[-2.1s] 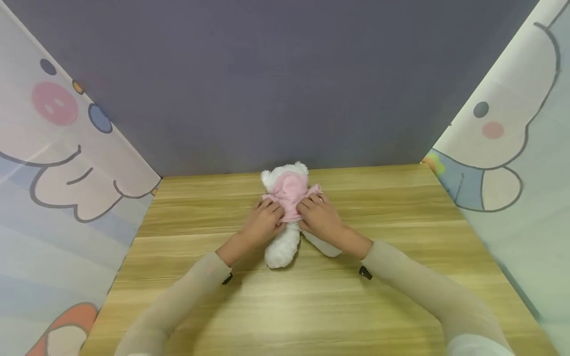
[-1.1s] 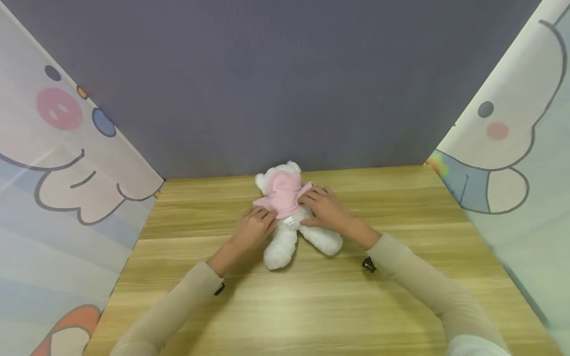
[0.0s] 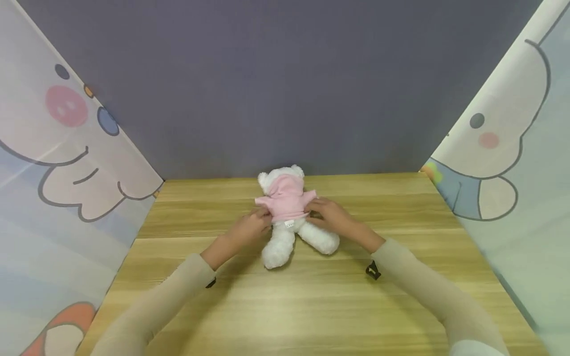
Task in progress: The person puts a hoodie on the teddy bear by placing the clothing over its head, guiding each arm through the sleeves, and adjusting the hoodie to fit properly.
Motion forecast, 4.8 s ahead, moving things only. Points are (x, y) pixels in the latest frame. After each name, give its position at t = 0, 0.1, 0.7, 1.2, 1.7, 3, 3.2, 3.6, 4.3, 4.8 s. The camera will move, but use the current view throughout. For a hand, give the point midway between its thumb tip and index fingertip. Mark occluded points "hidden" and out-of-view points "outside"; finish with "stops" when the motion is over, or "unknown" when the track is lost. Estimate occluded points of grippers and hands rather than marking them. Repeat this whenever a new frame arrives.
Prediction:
white teddy bear: (289, 217) (289, 217) (289, 210) (285, 206) (287, 206) (288, 205) stops
small pink hoodie: (286, 202) (286, 202) (287, 195) (283, 192) (284, 189) (286, 189) (287, 192) (286, 191) (289, 187) (289, 185)
left hand: (270, 224) (269, 226) (262, 213) (263, 210) (260, 183) (269, 209) (273, 213) (272, 213) (291, 201) (292, 202)
right hand: (306, 219) (307, 220) (311, 211) (300, 204) (299, 191) (300, 204) (300, 210) (307, 211) (314, 210) (309, 204)

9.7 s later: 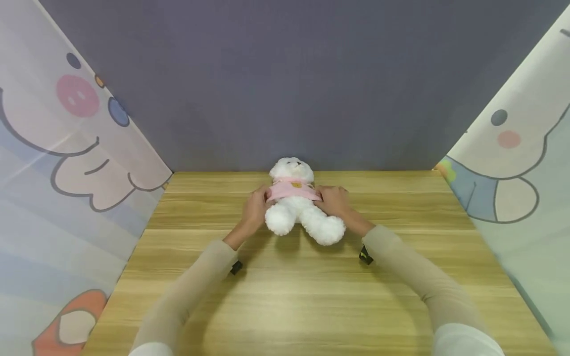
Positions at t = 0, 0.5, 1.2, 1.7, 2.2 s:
white teddy bear: (294, 200) (295, 201) (300, 210) (297, 209) hidden
small pink hoodie: (293, 190) (292, 189) (282, 191) (275, 197) hidden
left hand: (270, 202) (275, 198) (285, 202) (282, 209) unknown
right hand: (319, 203) (308, 197) (287, 194) (280, 197) unknown

